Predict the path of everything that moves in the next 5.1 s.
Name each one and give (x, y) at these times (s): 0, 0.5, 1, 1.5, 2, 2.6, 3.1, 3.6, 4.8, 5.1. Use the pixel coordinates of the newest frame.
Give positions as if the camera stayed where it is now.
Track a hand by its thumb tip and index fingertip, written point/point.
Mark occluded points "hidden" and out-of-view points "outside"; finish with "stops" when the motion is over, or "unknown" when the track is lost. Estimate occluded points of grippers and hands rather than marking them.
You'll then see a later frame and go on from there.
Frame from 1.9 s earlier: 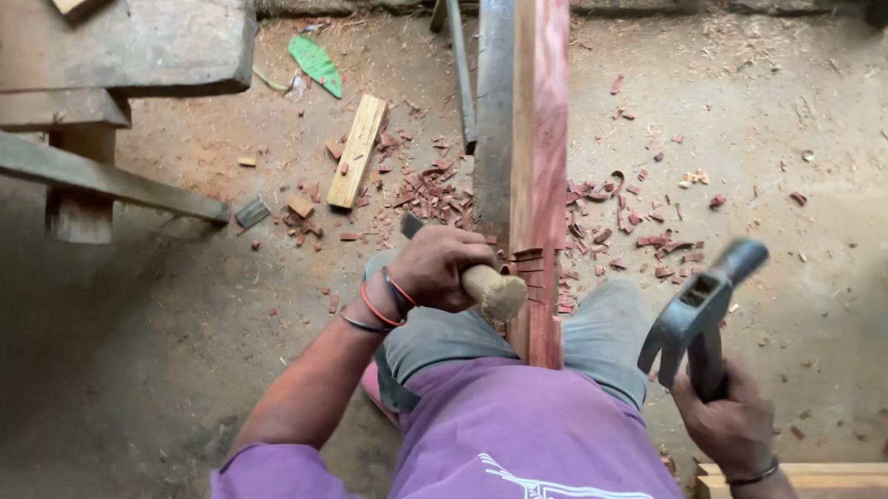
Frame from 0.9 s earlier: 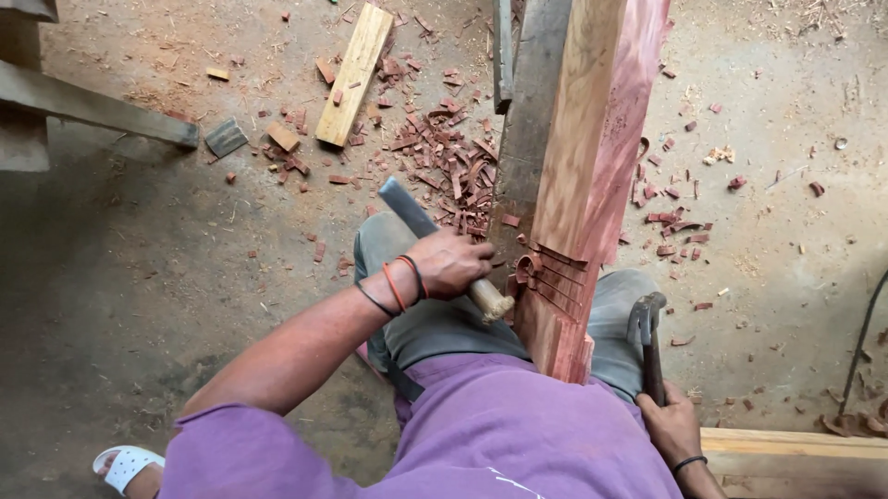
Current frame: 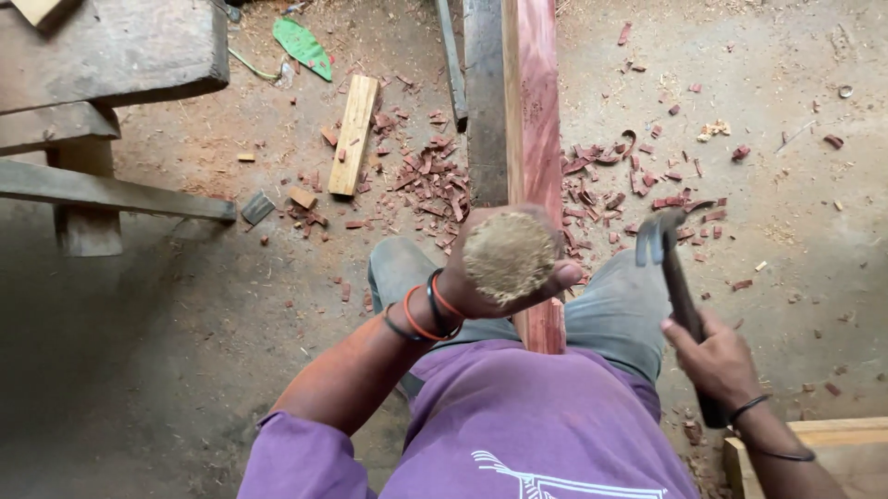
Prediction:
claw hammer: (676, 284) (811, 199) (741, 228) (664, 260) (651, 245) (743, 236) (780, 224) (727, 246) (635, 234) (633, 231)
wooden-handled chisel: (508, 258) (551, 244) (546, 230) (548, 226) (546, 224) (558, 224) (574, 221) (573, 221) (547, 232) (543, 233)
left hand: (582, 275)/(556, 262) (611, 270)/(594, 247) (593, 261)/(605, 206) (596, 262)/(607, 215) (600, 255)/(609, 206) (591, 260)/(601, 217) (598, 259)/(601, 218) (601, 259)/(606, 209) (593, 257)/(593, 224) (593, 256)/(601, 211)
right hand: (667, 326)/(677, 325) (801, 321)/(833, 286) unknown

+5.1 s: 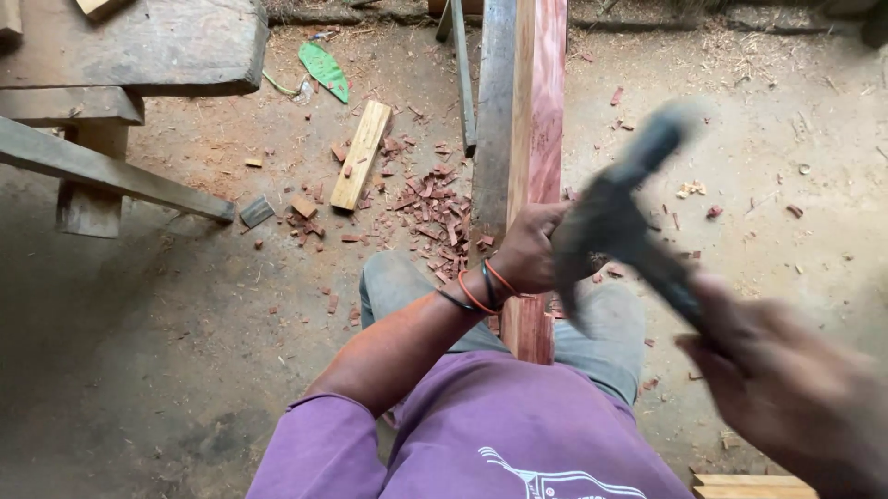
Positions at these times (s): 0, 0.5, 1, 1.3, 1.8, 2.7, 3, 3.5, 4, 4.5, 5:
claw hammer: (638, 245) (627, 249) (679, 253) (738, 254) (727, 254) (649, 258) (652, 257) (658, 257) (603, 261) (592, 262) (588, 277)
wooden-handled chisel: (558, 238) (555, 238) (489, 266) (467, 236) (443, 250) (507, 241) (502, 201) (533, 210) (530, 212) (514, 211) (495, 232)
left hand: (602, 262)/(612, 223) (600, 260)/(608, 224) (534, 276)/(521, 271) (505, 252)/(494, 239) (492, 257)/(479, 264) (552, 256)/(540, 238) (539, 230)/(524, 190) (564, 240)/(544, 188) (540, 229)/(551, 200) (493, 199)/(552, 213) (469, 224)/(542, 221)
right hand: (707, 349)/(719, 307) (686, 347)/(699, 286) (704, 358)/(733, 285) (740, 359)/(780, 302) (735, 357)/(776, 294) (688, 361)/(716, 280) (688, 359)/(714, 279) (699, 365)/(722, 280) (681, 365)/(681, 295) (677, 366)/(676, 292) (695, 360)/(699, 352)

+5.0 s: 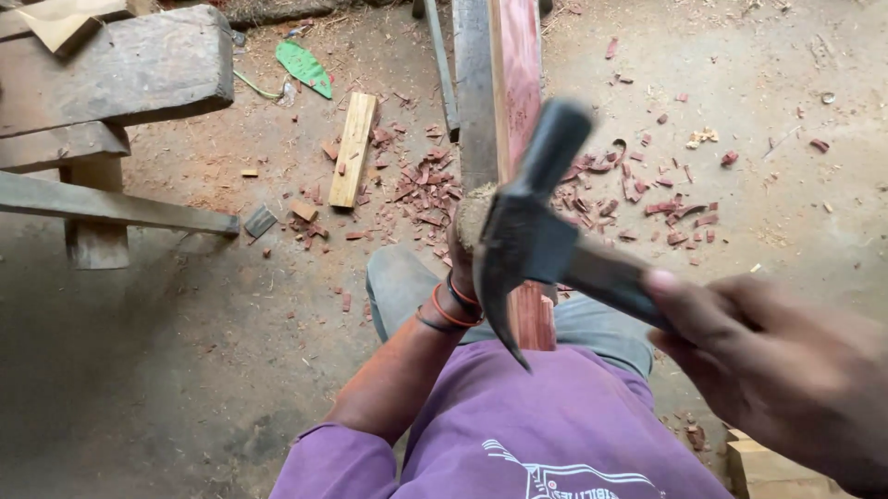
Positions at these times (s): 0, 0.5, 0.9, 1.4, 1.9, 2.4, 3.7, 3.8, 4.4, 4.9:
claw hammer: (569, 255) (545, 263) (566, 275) (550, 255) (537, 246) (535, 238) (598, 229) (591, 243) (567, 231) (651, 219)
wooden-handled chisel: (476, 219) (470, 230) hidden hidden hidden hidden hidden hidden (573, 195) (521, 219)
left hand: (447, 215)/(522, 200) (462, 221)/(521, 222) (526, 235)/(526, 226) (524, 242)/(529, 228) (529, 243)/(527, 220) (538, 237)/(534, 217) (570, 242)/(558, 217) (567, 244)/(564, 220) (566, 225)/(566, 211) (557, 232)/(552, 200)
right hand: (687, 329)/(692, 319) (657, 357)/(621, 283) (668, 354)/(655, 287) (649, 348)/(638, 278) (636, 336)/(620, 263) (623, 326)/(595, 242) (691, 334)/(697, 247) (682, 340)/(681, 262) (651, 331)/(642, 248) (708, 325)/(732, 247)

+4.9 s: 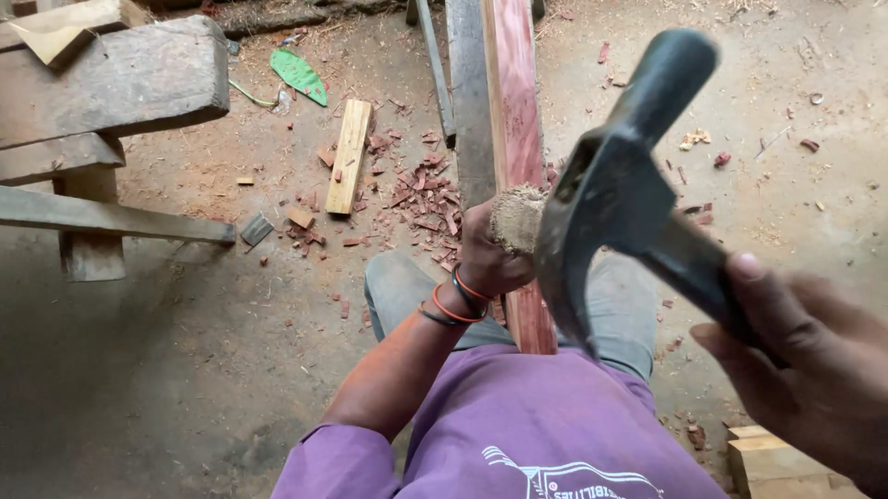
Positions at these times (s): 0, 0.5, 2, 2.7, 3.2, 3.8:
claw hammer: (645, 222) (617, 232) (564, 219) (729, 266) (646, 312) (644, 305)
wooden-handled chisel: (518, 222) (514, 213) hidden (483, 249) (467, 260) (457, 257)
left hand: (554, 235)/(548, 203) (555, 233)/(549, 196) (554, 225)/(560, 196) (477, 277)/(499, 252) (474, 265)/(518, 236) (466, 276)/(464, 241)
right hand: (703, 326)/(725, 248) (679, 331)/(681, 280) (637, 313)/(632, 235) (714, 326)/(750, 275) (643, 349)/(664, 318) (640, 342)/(660, 312)

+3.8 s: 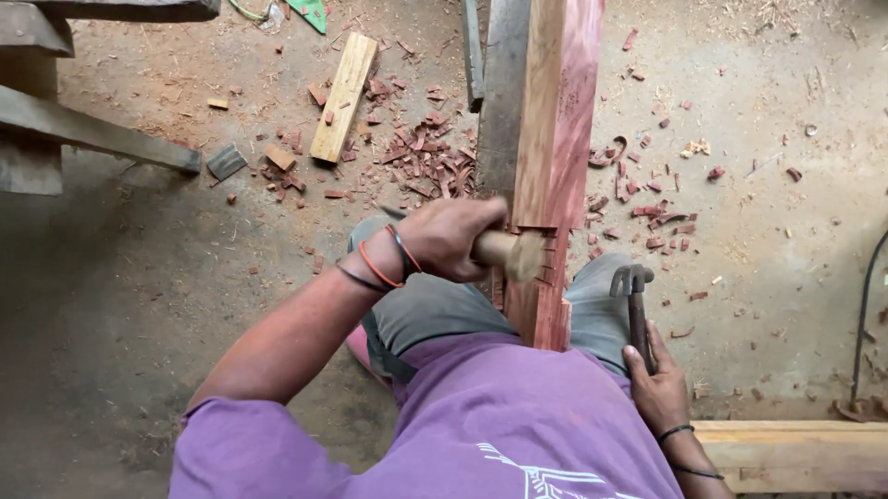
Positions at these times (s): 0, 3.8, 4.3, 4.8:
claw hammer: (637, 313) (720, 266) (818, 281) outside
wooden-handled chisel: (483, 245) (629, 235) (639, 244) (625, 241)
left hand: (490, 267)/(493, 228) (656, 273)/(681, 238) (640, 283)/(681, 250) (624, 276)/(668, 244)
right hand: (628, 349)/(649, 322) (794, 360)/(830, 286) (756, 378)/(783, 310) (880, 414)/outside

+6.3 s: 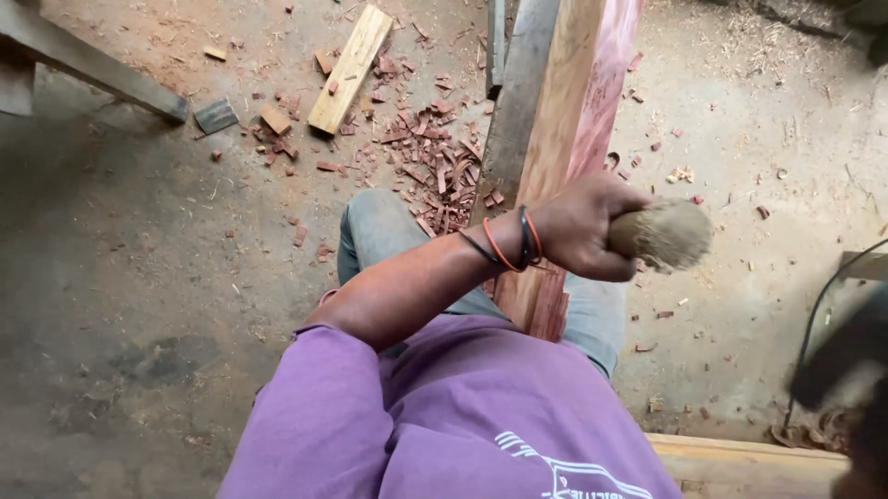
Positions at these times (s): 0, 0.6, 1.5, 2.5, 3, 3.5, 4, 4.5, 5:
claw hammer: (853, 353) (846, 375) (775, 265) (828, 320) (858, 351) (679, 255) (677, 250) (697, 249) (649, 253)
wooden-handled chisel: (634, 233) (635, 231) (632, 228) (636, 226) (628, 226) (609, 228) (606, 225) (604, 221) (581, 227)
left hand: (632, 265)/(666, 240) (630, 261)/(671, 242) (635, 260)/(666, 238) (635, 257)/(662, 231) (629, 260)/(644, 234) (626, 263)/(627, 242) (628, 260)/(637, 235) (609, 251)/(619, 230) (606, 258)/(610, 239)
right hand: (740, 381)/(762, 330) (769, 386)/(814, 334) (756, 372)/(800, 315) (723, 358)/(769, 309) (743, 364)/(789, 325) (682, 351)/(726, 288) (681, 348)/(723, 280) (690, 348)/(743, 286) (660, 345)/(694, 280)

